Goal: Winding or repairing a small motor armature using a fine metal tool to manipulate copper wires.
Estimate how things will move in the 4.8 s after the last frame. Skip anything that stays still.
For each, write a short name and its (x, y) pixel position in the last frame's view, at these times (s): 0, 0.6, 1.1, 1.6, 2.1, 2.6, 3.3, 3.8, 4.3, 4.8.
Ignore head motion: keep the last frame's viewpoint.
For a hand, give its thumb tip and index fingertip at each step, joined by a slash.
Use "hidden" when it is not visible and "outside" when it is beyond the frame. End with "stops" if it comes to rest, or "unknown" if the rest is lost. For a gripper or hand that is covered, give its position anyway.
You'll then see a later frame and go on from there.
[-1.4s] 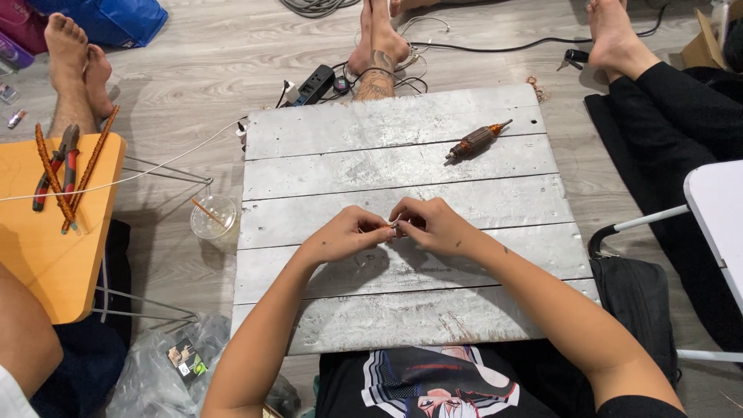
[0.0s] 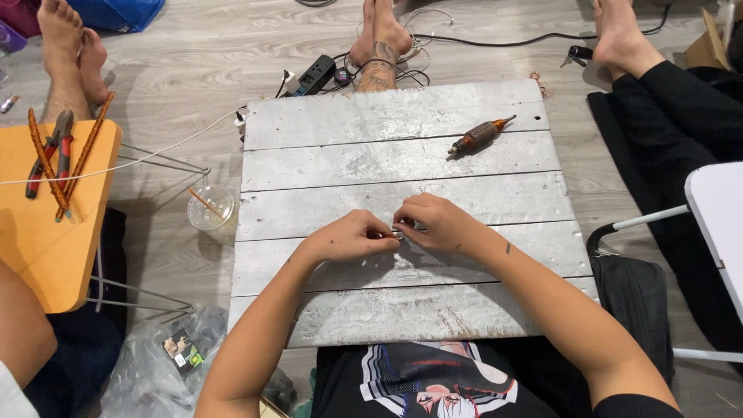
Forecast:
thin metal rod wound with copper wire: (383, 233) (382, 230) (375, 225) (368, 204) (377, 214) (380, 217) (378, 207) (377, 211) (384, 232) (381, 228)
left hand: (396, 246)/(392, 254) (389, 241)/(390, 242) (381, 234)/(382, 240) (375, 212)/(374, 217) (385, 224)/(384, 229) (388, 225)/(390, 226) (386, 216)/(387, 217) (384, 221)/(385, 223) (391, 245)/(394, 240) (386, 237)/(392, 233)

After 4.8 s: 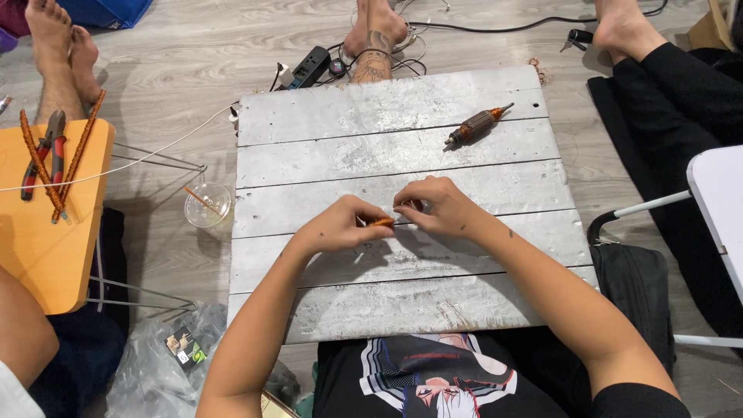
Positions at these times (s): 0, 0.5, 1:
thin metal rod wound with copper wire: (381, 222) (383, 208) (370, 199)
left hand: (386, 231)/(392, 227) (393, 217)/(395, 215) (376, 210)/(378, 210)

